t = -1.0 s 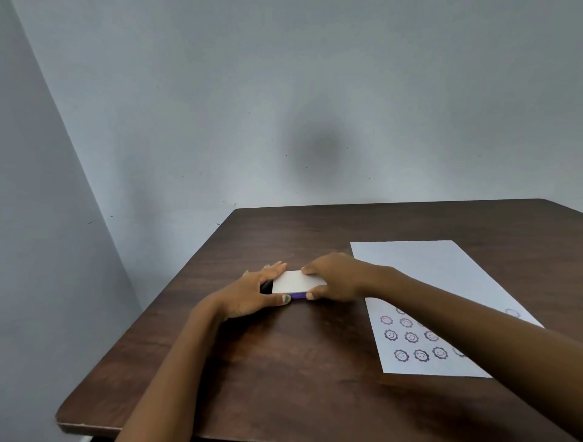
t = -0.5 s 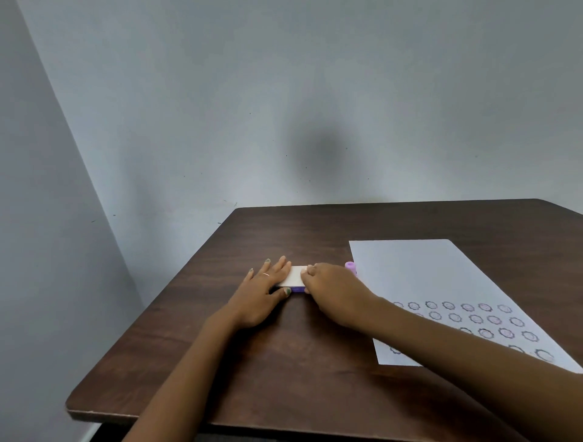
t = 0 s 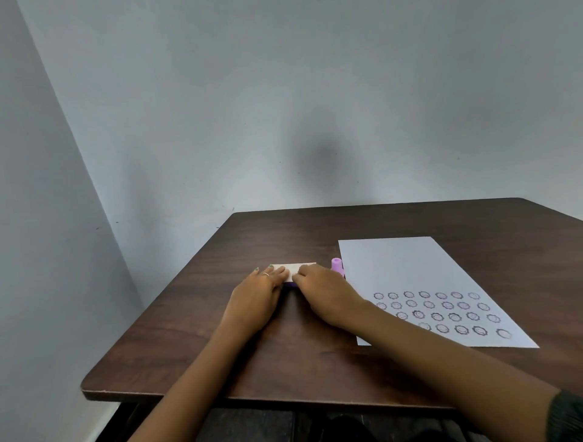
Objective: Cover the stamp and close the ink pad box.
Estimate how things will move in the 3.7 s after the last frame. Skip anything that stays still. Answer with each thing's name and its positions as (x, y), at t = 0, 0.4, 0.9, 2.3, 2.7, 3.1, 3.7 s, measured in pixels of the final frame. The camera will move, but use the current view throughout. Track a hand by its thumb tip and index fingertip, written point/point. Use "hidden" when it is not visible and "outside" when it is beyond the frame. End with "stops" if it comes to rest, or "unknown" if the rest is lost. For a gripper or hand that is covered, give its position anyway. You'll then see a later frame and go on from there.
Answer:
white-lidded purple ink pad box: (292, 273) (295, 272) (299, 257) (289, 232) (289, 225) stops
left hand: (279, 277)/(289, 263) (285, 281)/(291, 263) (294, 280)/(298, 268) (290, 262)/(286, 242) (291, 253)/(286, 235) (291, 257)/(286, 236) (289, 263)/(286, 241)
right hand: (304, 275)/(301, 279) (314, 284)/(303, 278) (315, 296)/(316, 294) (292, 258)/(292, 246) (290, 248)/(291, 240) (313, 228)/(325, 242) (330, 249)/(333, 254)

